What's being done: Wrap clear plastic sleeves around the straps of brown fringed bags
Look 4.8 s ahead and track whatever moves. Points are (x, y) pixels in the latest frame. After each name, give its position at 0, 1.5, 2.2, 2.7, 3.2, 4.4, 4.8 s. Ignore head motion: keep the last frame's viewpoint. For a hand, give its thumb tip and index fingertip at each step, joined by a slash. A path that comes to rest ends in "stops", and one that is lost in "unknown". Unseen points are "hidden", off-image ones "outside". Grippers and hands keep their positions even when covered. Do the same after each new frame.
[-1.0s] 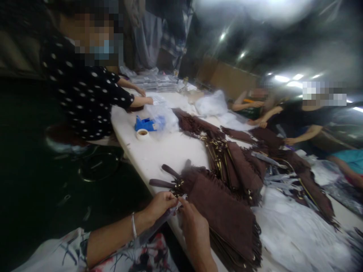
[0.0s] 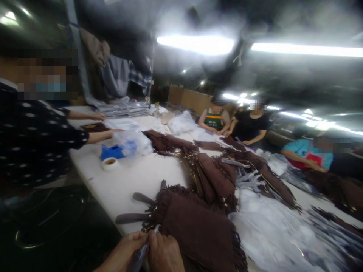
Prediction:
brown fringed bag: (197, 230) (198, 230) (196, 230) (200, 236) (195, 228) (193, 235) (191, 246)
clear plastic sleeve: (141, 255) hidden (146, 252) (142, 261) (143, 264) outside outside
right hand: (153, 246)/(149, 238) (150, 244)/(151, 246) (151, 243)/(151, 246) (156, 248)/(152, 248) (159, 253)/(151, 243) outside/(188, 267) (195, 271)/(189, 266)

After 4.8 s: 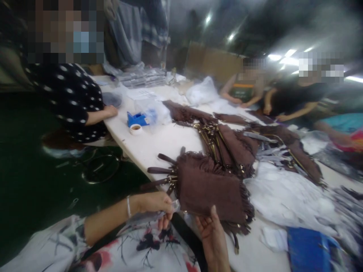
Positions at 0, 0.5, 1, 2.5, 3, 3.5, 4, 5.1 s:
brown fringed bag: (211, 193) (246, 202) hidden hidden hidden hidden hidden hidden
brown fringed bag: hidden (208, 175) (221, 187) (215, 186) (219, 190) (225, 193) hidden (214, 187)
right hand: (213, 209)/(207, 206) (268, 208)/(261, 206) unknown

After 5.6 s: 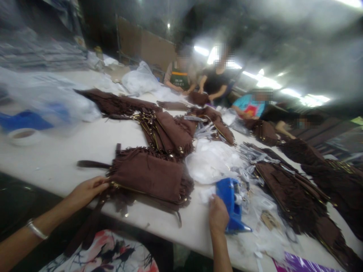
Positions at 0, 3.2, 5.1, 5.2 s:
right hand: (214, 199)/(213, 197) (70, 141)/(79, 144) (215, 202)/(213, 204) (214, 202)/(212, 203)

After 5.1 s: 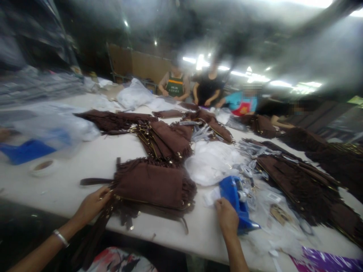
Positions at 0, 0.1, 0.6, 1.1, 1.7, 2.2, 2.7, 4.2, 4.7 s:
brown fringed bag: hidden (152, 186) (153, 187) (153, 188) (153, 187) (156, 190) (134, 194) (134, 193) (137, 189)
clear plastic sleeve: hidden hidden hidden hidden hidden hidden (111, 240) (86, 246) (82, 251)
right hand: (219, 203)/(218, 205) (218, 203)/(217, 204) (219, 203)/(220, 201) (220, 200)/(219, 201) (218, 207)/(215, 208) (209, 211)/(203, 211) unknown

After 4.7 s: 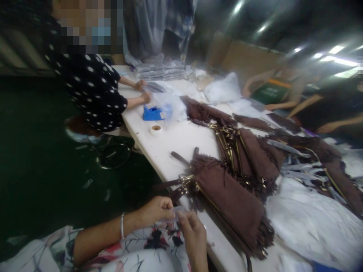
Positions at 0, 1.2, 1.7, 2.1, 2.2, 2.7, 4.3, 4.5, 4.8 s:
brown fringed bag: (230, 200) (229, 199) (230, 200) (232, 198) (231, 191) (231, 191) (223, 185) (224, 182) (225, 186)
clear plastic sleeve: (175, 214) (174, 198) (177, 198) (181, 203) (182, 204) (187, 201) (193, 195) stops
left hand: (175, 218)/(171, 214) (171, 198)/(167, 200) (178, 199)/(173, 200) (185, 197)/(182, 201) (187, 197)/(184, 201) (192, 190)/(190, 194) (196, 188)/(189, 194) (195, 186)/(193, 193) unknown
right hand: (183, 214)/(182, 224) (193, 188)/(194, 194) (193, 189)/(193, 197) (193, 191)/(192, 199) unknown

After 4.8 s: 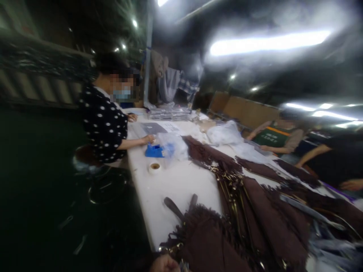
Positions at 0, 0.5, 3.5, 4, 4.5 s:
brown fringed bag: (223, 267) outside hidden outside outside

